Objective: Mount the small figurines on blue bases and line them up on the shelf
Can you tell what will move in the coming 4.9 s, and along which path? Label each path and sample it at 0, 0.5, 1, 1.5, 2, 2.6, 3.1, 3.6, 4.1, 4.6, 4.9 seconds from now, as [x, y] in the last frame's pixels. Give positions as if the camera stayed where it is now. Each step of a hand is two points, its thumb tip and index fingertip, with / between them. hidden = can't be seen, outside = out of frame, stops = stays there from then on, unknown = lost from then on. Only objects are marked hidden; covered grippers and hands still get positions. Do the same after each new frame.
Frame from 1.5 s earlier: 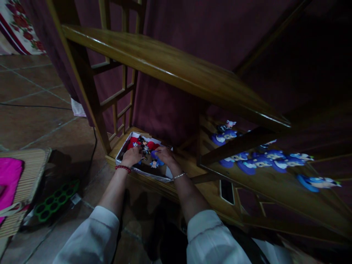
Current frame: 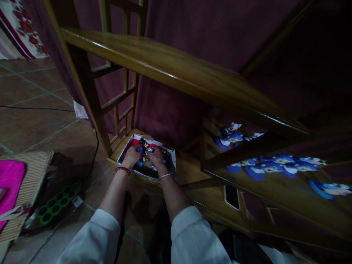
small white figurine on a purple-blue round base: [145, 150] [148, 150] [152, 154] [158, 166] [171, 191] [203, 239] outside outside outside outside outside
left hand: [141, 151]/[143, 146] [143, 154]/[145, 146] [148, 155]/[148, 150] [157, 169]/[157, 164] [163, 195]/[166, 195] [192, 245]/[206, 255] outside outside outside outside outside

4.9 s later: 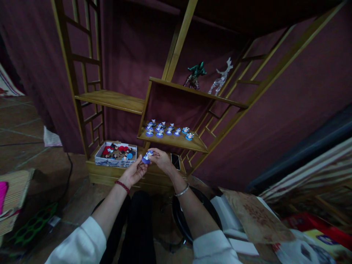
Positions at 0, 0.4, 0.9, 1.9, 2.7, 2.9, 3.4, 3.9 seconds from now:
small white figurine on a purple-blue round base: [147, 157] [147, 158] [149, 160] [160, 161] [169, 154] [169, 154] [171, 155] [173, 154]
left hand: [142, 155]/[146, 159] [141, 155]/[146, 160] [144, 157]/[149, 162] [155, 158]/[160, 163] [164, 154]/[168, 156] [165, 154]/[169, 156] [166, 155]/[169, 156] [168, 154]/[171, 155]
right hand: [149, 158]/[148, 152] [148, 159]/[147, 152] [151, 161]/[149, 155] [162, 163]/[160, 157] [171, 156]/[167, 148] [171, 156]/[168, 149] [172, 156]/[170, 150] [175, 156]/[173, 150]

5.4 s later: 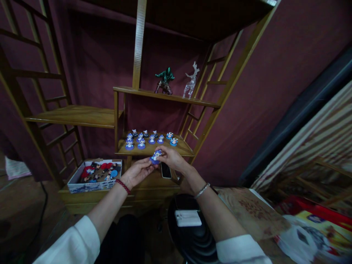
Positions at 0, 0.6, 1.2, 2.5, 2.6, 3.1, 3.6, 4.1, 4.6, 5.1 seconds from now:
small white figurine on a purple-blue round base: [156, 156] [156, 161] [162, 160] [158, 144] stops
left hand: [153, 162]/[156, 158] [153, 166]/[156, 164] [161, 167]/[163, 164] [157, 151]/[157, 146] [157, 151]/[157, 145] [155, 152]/[156, 146] [151, 161]/[157, 151] stops
right hand: [157, 158]/[155, 151] [157, 163]/[154, 156] [162, 162]/[160, 155] [159, 146]/[157, 142] [159, 146]/[157, 141] [158, 146]/[155, 142] [157, 146]/[154, 141] stops

